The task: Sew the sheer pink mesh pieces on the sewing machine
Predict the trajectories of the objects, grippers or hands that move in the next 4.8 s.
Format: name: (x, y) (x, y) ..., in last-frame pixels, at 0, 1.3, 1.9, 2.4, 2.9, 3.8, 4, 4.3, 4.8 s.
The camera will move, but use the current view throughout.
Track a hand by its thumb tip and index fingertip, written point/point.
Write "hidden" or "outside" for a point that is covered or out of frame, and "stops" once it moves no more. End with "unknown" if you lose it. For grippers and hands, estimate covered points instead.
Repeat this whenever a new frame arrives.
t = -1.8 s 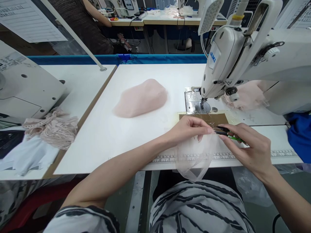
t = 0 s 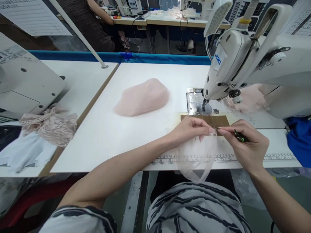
sheer pink mesh piece: (197, 157) (203, 159) (208, 167) (195, 156) (200, 153) (221, 157) (222, 158) (222, 156) (218, 157)
green and black thread snips: (239, 136) (239, 128) (245, 129) (245, 133) (245, 137) (252, 147) (248, 145) (258, 143) (248, 140)
left hand: (217, 131)/(213, 135) (219, 141)/(216, 142) (224, 159)/(218, 159) (219, 141)/(210, 146) (217, 132)/(216, 133) (219, 145)/(218, 126) (214, 141)/(212, 138) (226, 139)/(219, 133) (226, 150)/(222, 138)
right hand: (221, 132)/(221, 131) (231, 123)/(230, 125) (228, 128)/(229, 130) unknown

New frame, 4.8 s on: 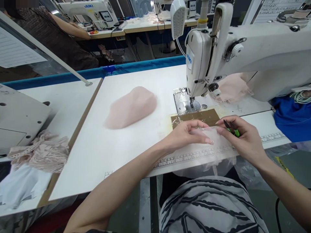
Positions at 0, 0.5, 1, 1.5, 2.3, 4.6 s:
sheer pink mesh piece: (209, 151) (205, 152) (204, 152) (204, 152) (204, 153) (200, 134)
green and black thread snips: (233, 129) (229, 144) (226, 144) (225, 144) (224, 145) (300, 138)
left hand: (213, 143)/(210, 132) (213, 139)/(209, 130) (212, 139)/(209, 129) (212, 139)/(209, 128) (212, 139)/(209, 129) (200, 118)/(194, 111)
right hand: (218, 127)/(219, 127) (227, 147)/(220, 135) (223, 146)/(217, 135) (224, 147)/(216, 137) (222, 146)/(215, 137) (296, 138)/(293, 130)

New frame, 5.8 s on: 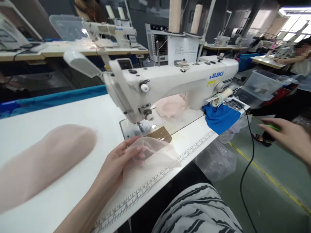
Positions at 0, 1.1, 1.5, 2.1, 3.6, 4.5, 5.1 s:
sheer pink mesh piece: (152, 157) (149, 165) (146, 180) (150, 169) (150, 143) stops
green and black thread snips: (271, 126) (191, 125) stops
left hand: (145, 145)/(141, 138) (139, 172)/(145, 147) (122, 157)/(128, 173) (139, 143)/(146, 151) (140, 144)/(139, 131) (140, 150)/(146, 139) (139, 148)/(146, 138)
right hand: (248, 124)/(246, 123) (156, 168)/(143, 172) (160, 145)/(159, 156) (170, 138)/(165, 133) (154, 132)/(144, 126) (156, 135)/(147, 130) (155, 135)/(143, 129)

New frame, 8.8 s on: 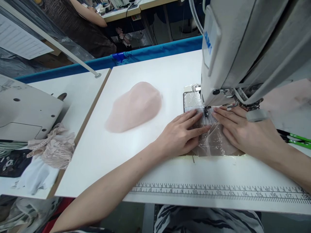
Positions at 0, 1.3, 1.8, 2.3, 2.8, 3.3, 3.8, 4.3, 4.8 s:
sheer pink mesh piece: (212, 133) (211, 132) (212, 133) (212, 133) (212, 133) (212, 134) (212, 133) (207, 130) (216, 120)
left hand: (199, 135)/(210, 128) (205, 137)/(207, 127) (207, 140)/(208, 125) (207, 138)/(208, 121) (207, 137)/(209, 121) (207, 137)/(208, 121) (207, 137)/(208, 121) (206, 151)/(199, 149) (207, 132)/(206, 125)
right hand: (224, 125)/(213, 111) (224, 129)/(212, 125) (225, 125)/(212, 116) (225, 123)/(213, 112) (226, 123)/(213, 111) (225, 123)/(215, 111) (226, 123)/(214, 113) (218, 150)/(213, 149) (233, 125)/(219, 124)

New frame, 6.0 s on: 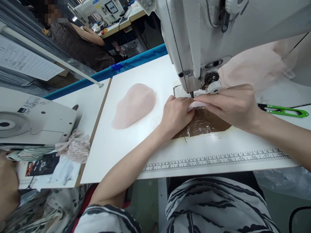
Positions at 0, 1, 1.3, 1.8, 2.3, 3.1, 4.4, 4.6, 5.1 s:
sheer pink mesh piece: (197, 102) (197, 113) (196, 114) (197, 115) (195, 115) (195, 115) (199, 116) stops
left hand: (189, 108)/(191, 108) (192, 120)/(198, 113) (189, 124)/(196, 115) (192, 122)/(198, 113) (190, 124)/(197, 113) (192, 123)/(197, 113) stops
right hand: (202, 100)/(199, 102) (202, 120)/(206, 121) (208, 117)/(205, 123) (204, 119)/(200, 117) (204, 118)/(197, 122) (204, 117)/(196, 121) (211, 105)/(196, 98) (210, 104)/(197, 99) (208, 120)/(198, 116)

